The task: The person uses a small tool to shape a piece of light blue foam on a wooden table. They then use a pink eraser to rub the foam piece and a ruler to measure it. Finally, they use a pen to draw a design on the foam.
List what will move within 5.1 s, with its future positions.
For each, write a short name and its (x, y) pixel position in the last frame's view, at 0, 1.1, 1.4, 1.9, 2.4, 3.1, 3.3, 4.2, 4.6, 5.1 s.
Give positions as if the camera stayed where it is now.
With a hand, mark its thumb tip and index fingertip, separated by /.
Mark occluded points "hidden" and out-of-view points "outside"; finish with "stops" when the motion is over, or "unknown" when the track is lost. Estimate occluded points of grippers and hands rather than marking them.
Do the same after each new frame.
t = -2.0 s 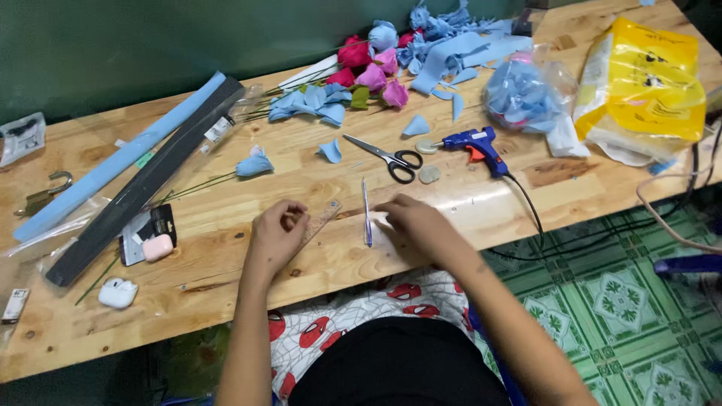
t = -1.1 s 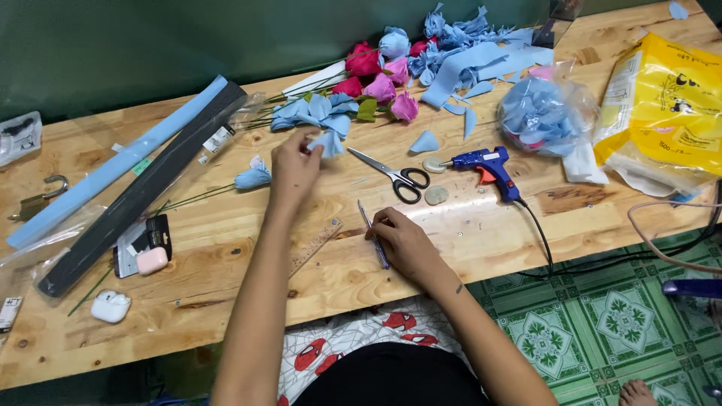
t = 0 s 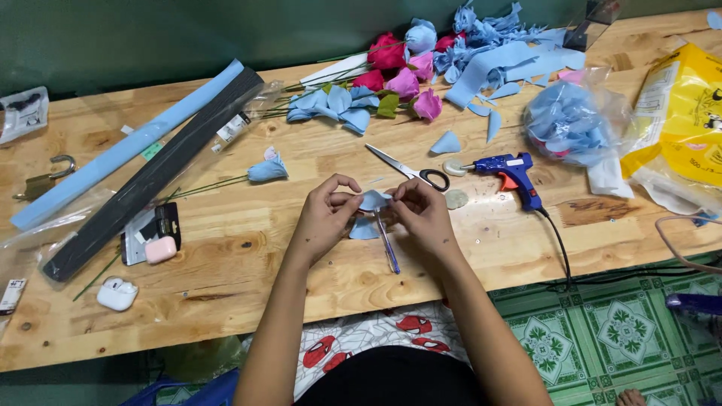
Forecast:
light blue rounded petal: (373, 201) (353, 292) (360, 293) (362, 285) (359, 276) stops
black-handled scissors: (415, 176) (415, 176) (415, 176) (410, 173) (404, 212) (379, 299) (376, 303) (372, 302) (380, 300) (391, 298)
left hand: (358, 200)/(361, 188) (342, 297)/(348, 291) (349, 310)/(356, 296) (358, 323)/(357, 289) (365, 326)/(352, 289) (359, 328)/(353, 294) (359, 326)/(351, 293) (357, 328)/(351, 293) (357, 328)/(350, 289) (358, 304)/(347, 286)
right hand: (387, 201)/(394, 195) (364, 309)/(349, 303) (377, 314)/(363, 299) (414, 192)/(403, 171) (426, 229)/(397, 205) (388, 332)/(375, 294) (390, 337)/(369, 299) (375, 327)/(361, 292) (391, 329)/(372, 292) (405, 327)/(376, 297)

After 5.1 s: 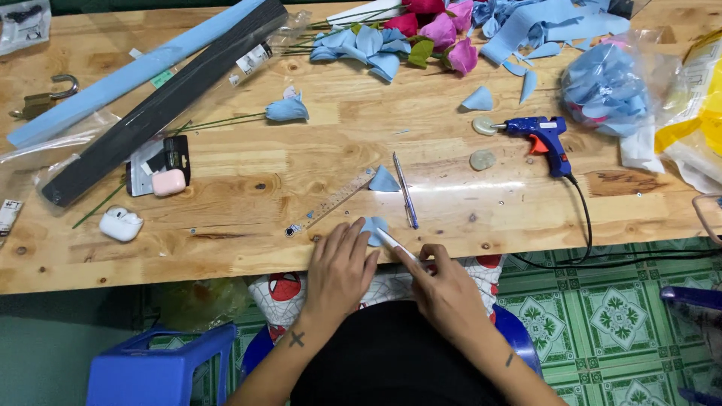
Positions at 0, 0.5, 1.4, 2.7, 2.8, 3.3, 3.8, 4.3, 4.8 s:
light blue rounded petal: (373, 231) (369, 236) (369, 237) (379, 212) (378, 213) (385, 198) (421, 218) (421, 218) (429, 217)
black-handled scissors: (407, 254) (398, 262) (402, 261) (405, 235) (404, 234) (440, 211) (434, 149) stops
small pink rounded case: (168, 182) (168, 182) (168, 182) (168, 182) (168, 182) (168, 182) (172, 179) (283, 181) (470, 201)
left hand: (378, 251)/(368, 234) (368, 247)/(364, 225) (367, 246)/(364, 223) (380, 226)/(383, 198) (377, 228)/(382, 199) (345, 216)/(350, 185) (201, 182)/(172, 157) (294, 194)/(274, 163) (420, 232)/(421, 216)
right hand: (422, 281)/(396, 246) (405, 283)/(383, 253) (409, 287)/(387, 253) (409, 244)/(388, 231) (408, 243)/(387, 228) (429, 222)/(415, 198) (434, 159)/(421, 143) (396, 187)/(382, 162) (471, 216)/(479, 182)

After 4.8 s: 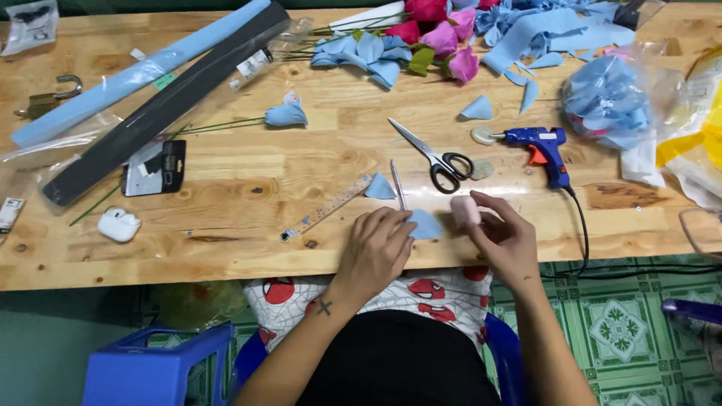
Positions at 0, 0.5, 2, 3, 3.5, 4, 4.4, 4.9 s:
light blue rounded petal: (423, 226) (438, 229) (447, 228) (444, 232) (442, 240) stops
small pink rounded case: (465, 211) (459, 235) (457, 235) (458, 229) (449, 225) (448, 216) stops
left hand: (413, 241)/(415, 225) (432, 238)/(434, 232) (429, 270)/(442, 254) (429, 275)/(446, 256) (428, 272)/(446, 254) (429, 274)/(447, 254) stops
right hand: (466, 225)/(474, 192) (469, 245)/(458, 232) (454, 251)/(449, 234) (457, 245)/(451, 231) (445, 239)/(438, 226) (448, 231)/(440, 215) (445, 237)/(437, 225) (443, 231)/(436, 218)

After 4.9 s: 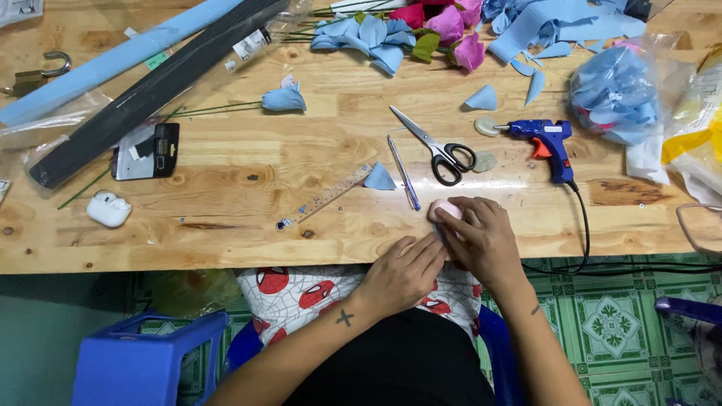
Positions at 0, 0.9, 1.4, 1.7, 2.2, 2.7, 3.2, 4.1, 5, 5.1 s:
light blue rounded petal: (438, 230) (441, 226) (443, 224) (445, 227) (448, 240) (426, 261) (408, 244) (325, 148) (322, 142) (321, 141)
small pink rounded case: (444, 211) (444, 218) (457, 229) (470, 214) (485, 194) stops
left hand: (430, 270)/(446, 250) (429, 272)/(447, 251) (431, 272)/(448, 250) (432, 269)/(449, 248) (438, 262)/(446, 256) (412, 254)/(405, 234) (389, 240)/(382, 225) (315, 170)/(317, 151) (317, 178)/(324, 163) (317, 179)/(324, 163)
right hand: (443, 225)/(436, 212) (446, 231)/(435, 221) (454, 243)/(447, 230) (468, 227)/(464, 215) (484, 202)/(483, 189) (430, 255)/(427, 250) (409, 259)/(411, 230) (360, 204)/(356, 168) (321, 159)/(316, 122) (321, 158)/(315, 118)

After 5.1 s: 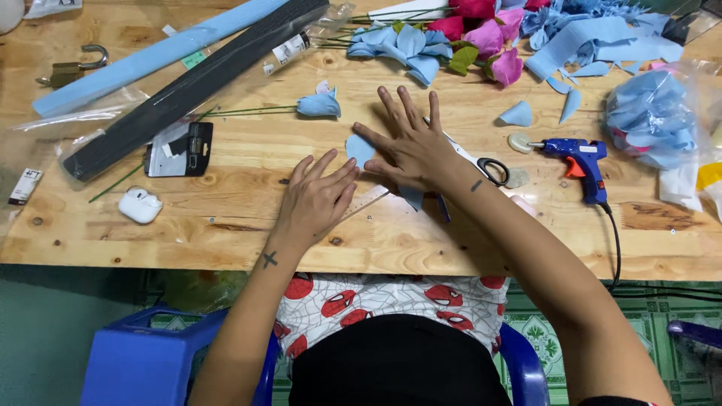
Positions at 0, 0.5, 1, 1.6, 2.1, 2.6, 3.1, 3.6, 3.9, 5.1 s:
left hand: (353, 186)/(359, 171) (352, 187)/(360, 170) (349, 181)/(360, 162) (361, 159)/(353, 134) stops
right hand: (361, 166)/(354, 126) (366, 177)/(355, 139) (369, 187)/(361, 147) (368, 186)/(366, 145) (366, 182)/(365, 139) (363, 179)/(359, 140) (357, 187)/(352, 140) (363, 177)/(359, 136) (362, 174)/(361, 135) (366, 170)/(367, 129)

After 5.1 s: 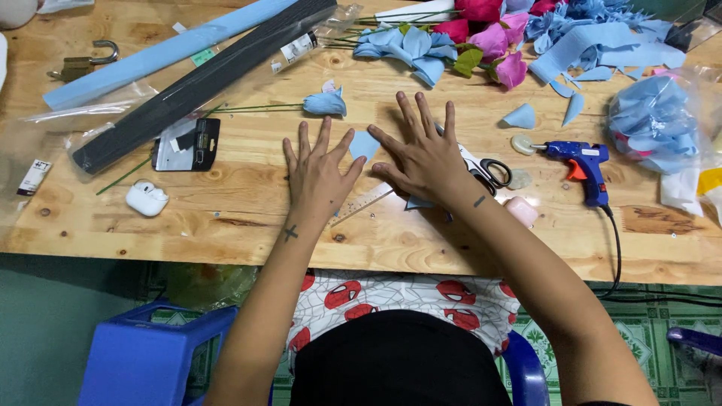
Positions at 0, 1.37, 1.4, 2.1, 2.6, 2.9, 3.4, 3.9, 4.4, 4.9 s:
clear plastic ruler: (358, 204) (358, 204) (358, 204) (358, 204) (358, 204) (358, 204) (358, 204) (358, 204) (366, 203) (338, 204)
left hand: (365, 156)/(352, 132) (364, 157)/(352, 132) (364, 157)/(352, 132) (364, 159)/(350, 133) (364, 158)/(349, 132) (364, 159)/(348, 132) (365, 159)/(349, 132) (353, 144)/(345, 128) (366, 219)/(358, 206) (333, 214)/(342, 199)
right hand: (369, 167)/(371, 128) (371, 174)/(375, 136) (371, 173)/(376, 136) (372, 172)/(375, 137) (372, 172)/(375, 136) (372, 172)/(375, 136) (375, 174)/(376, 136) (407, 212)/(409, 174) (431, 170)/(434, 157) (388, 176)/(373, 146)

